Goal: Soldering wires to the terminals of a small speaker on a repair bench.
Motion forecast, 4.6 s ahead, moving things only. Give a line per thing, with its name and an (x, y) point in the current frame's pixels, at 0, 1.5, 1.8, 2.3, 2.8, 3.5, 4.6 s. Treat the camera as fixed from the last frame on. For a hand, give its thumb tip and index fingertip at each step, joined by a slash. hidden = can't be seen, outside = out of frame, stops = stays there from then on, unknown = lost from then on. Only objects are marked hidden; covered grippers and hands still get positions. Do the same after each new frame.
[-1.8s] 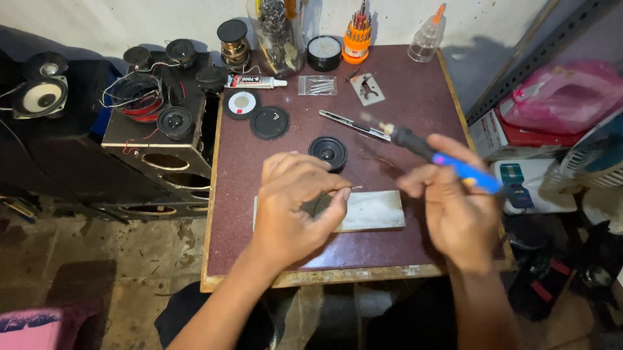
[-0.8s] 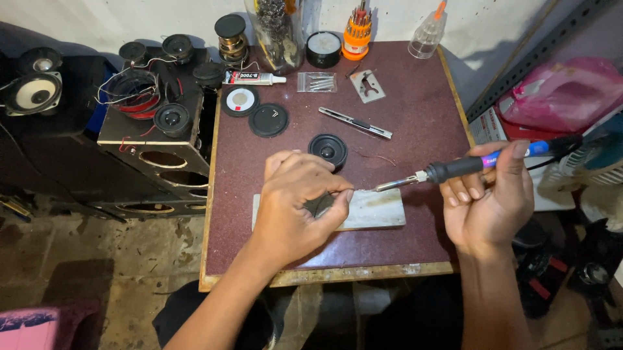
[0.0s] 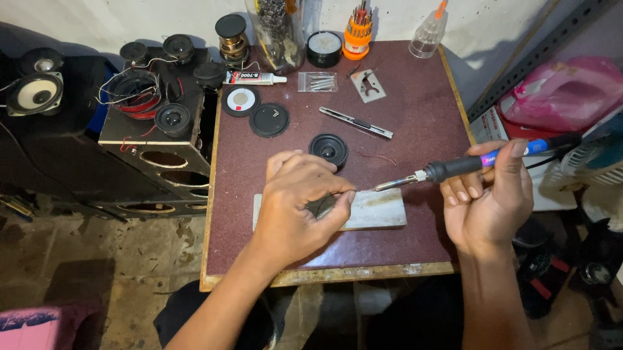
blue soldering iron: (469, 164) (476, 162) (476, 164) (483, 163) (480, 159) (461, 152) (400, 177)
short black wire: (337, 196) (338, 197) (336, 196) (333, 196) hidden hidden (368, 193)
left hand: (351, 194)/(352, 196) (354, 195)/(353, 196) (350, 197)/(350, 197) (351, 194)/(352, 192) (342, 185)/(341, 183) (342, 183)/(341, 174) (367, 199)/(361, 199)
right hand: (525, 145)/(476, 158) (535, 145)/(486, 156) (535, 146)/(487, 156) (547, 150)/(495, 158) (536, 149)/(490, 152) (498, 164)/(478, 144) (373, 199)/(393, 180)

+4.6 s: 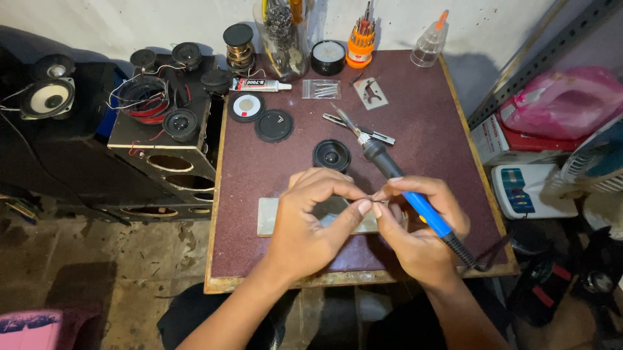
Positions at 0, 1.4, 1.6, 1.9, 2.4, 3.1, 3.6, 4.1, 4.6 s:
blue soldering iron: (401, 183) (410, 174) (458, 164) (491, 170) (478, 175) (474, 177) (457, 178) stops
short black wire: (370, 198) hidden (357, 189) (346, 178) (336, 172) (343, 175) (329, 165) stops
left hand: (368, 204)/(363, 204) (365, 191)/(360, 185) (351, 183)/(351, 184) (341, 176)/(342, 177) (332, 171)/(335, 170) (338, 176)/(337, 175) (325, 166)/(329, 166) stops
right hand: (375, 204)/(394, 185) (395, 192)/(409, 166) (472, 176)/(470, 150) (548, 172)/(505, 160) (522, 170)/(488, 169) (525, 175)/(487, 169) (499, 179)/(468, 169) stops

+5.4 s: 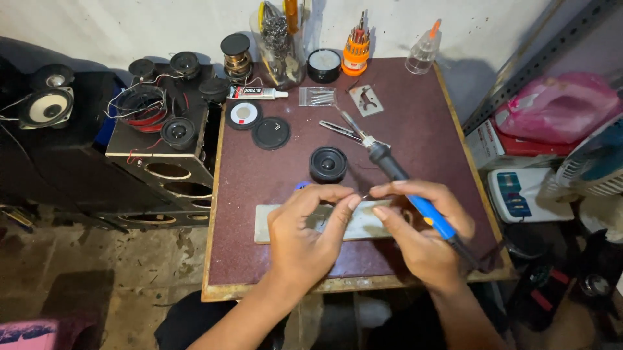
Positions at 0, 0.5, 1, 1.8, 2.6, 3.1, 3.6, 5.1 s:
blue soldering iron: (405, 185) (405, 185) (414, 186) (397, 197) (407, 195) (396, 187) (394, 188) (469, 187)
short black wire: (362, 197) (368, 201) (369, 202) (364, 210) (370, 204) (370, 218) (371, 221) (342, 188)
left hand: (354, 199)/(350, 196) (360, 203)/(355, 203) (360, 204)/(357, 206) (360, 210)/(362, 213) (371, 212)/(378, 204) (368, 225)/(369, 234) (371, 225)/(370, 236) (339, 193)/(344, 195)
right hand: (377, 209)/(396, 190) (380, 206)/(398, 185) (386, 204)/(406, 189) (373, 214)/(388, 200) (380, 204)/(401, 195) (379, 218)/(393, 188) (378, 216)/(391, 188) (492, 195)/(477, 180)

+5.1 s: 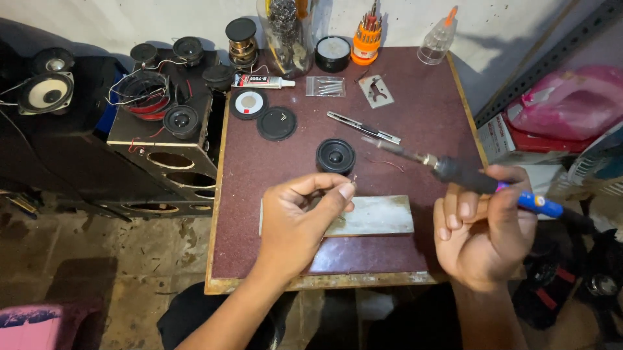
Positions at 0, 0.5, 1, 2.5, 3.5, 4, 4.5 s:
blue soldering iron: (487, 185) (452, 196) (446, 196) (442, 198) (442, 197) (441, 197) (450, 195)
short black wire: (351, 183) (329, 167) stops
left hand: (348, 188)/(354, 191) (325, 172)/(331, 173) (325, 172)/(330, 175) (324, 174)/(326, 171) (327, 174)/(329, 172) (325, 173)/(326, 172) (324, 173)/(326, 168)
right hand: (513, 194)/(496, 178) (472, 202)/(461, 189) (462, 200)/(454, 189) (450, 206)/(449, 197) (452, 208)/(455, 197) (450, 207)/(447, 194) (461, 207)/(458, 191)

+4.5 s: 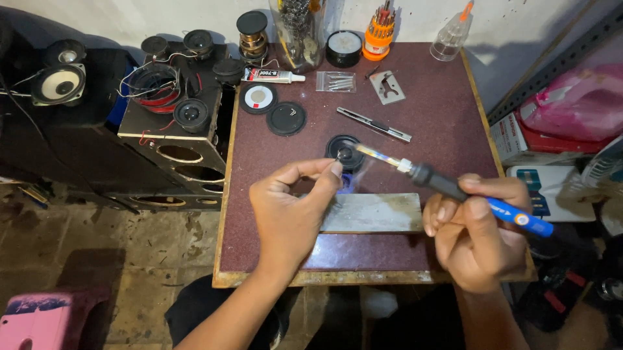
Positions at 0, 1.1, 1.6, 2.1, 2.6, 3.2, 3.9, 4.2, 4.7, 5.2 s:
blue soldering iron: (463, 192) (411, 189) (406, 187) (449, 170) (511, 171) (466, 210) (475, 205) (469, 209) (458, 208) (445, 197)
short black wire: (338, 160) (361, 211) (353, 205) (331, 209) (368, 189) (376, 217) (374, 217) (372, 215) (373, 215) (361, 214)
short red wire: hidden (374, 196) (361, 193) (413, 163) (418, 166) stops
left hand: (334, 168)/(336, 163) (372, 188)/(375, 177) (361, 181)/(362, 171) (336, 170)/(337, 165) (367, 196)/(367, 196) (396, 218)/(395, 221) (392, 217)/(391, 218) (392, 214)/(390, 216) (393, 217)/(396, 222) (389, 214)/(391, 215)
right hand: (475, 205)/(472, 189) (369, 199)/(390, 192) (364, 204)/(383, 193) (405, 178)/(433, 168) (458, 189)/(501, 177) (411, 219)/(442, 225) (413, 219)/(450, 220) (414, 212)/(446, 223) (408, 220)/(437, 219) (403, 214)/(424, 207)

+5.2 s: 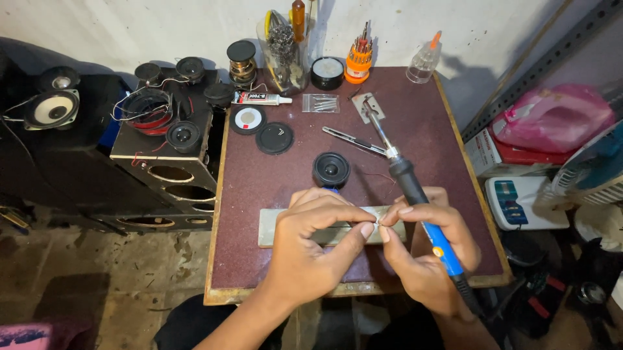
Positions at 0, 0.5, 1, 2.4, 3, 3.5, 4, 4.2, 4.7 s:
blue soldering iron: (420, 207) (418, 208) (418, 206) (434, 177) (488, 165) (494, 162) (485, 163) stops
blue spool of solder wire: (331, 192) (331, 192) (331, 192) (331, 192) (328, 214) (306, 196) (256, 181) (263, 181) (263, 181)
left hand: (371, 224)/(373, 225) (363, 221)/(364, 227) (367, 223)/(368, 226) (308, 184)/(306, 185) (350, 215)/(349, 215) (307, 208)/(308, 200) (271, 178)/(267, 175) (292, 170)/(291, 168) (347, 199)/(345, 200)
right hand: (384, 224)/(402, 217) (383, 226)/(401, 219) (385, 222)/(400, 220) (385, 207)/(411, 176) (473, 172)/(478, 158) (485, 172)/(489, 151) (476, 173)/(476, 154) stops

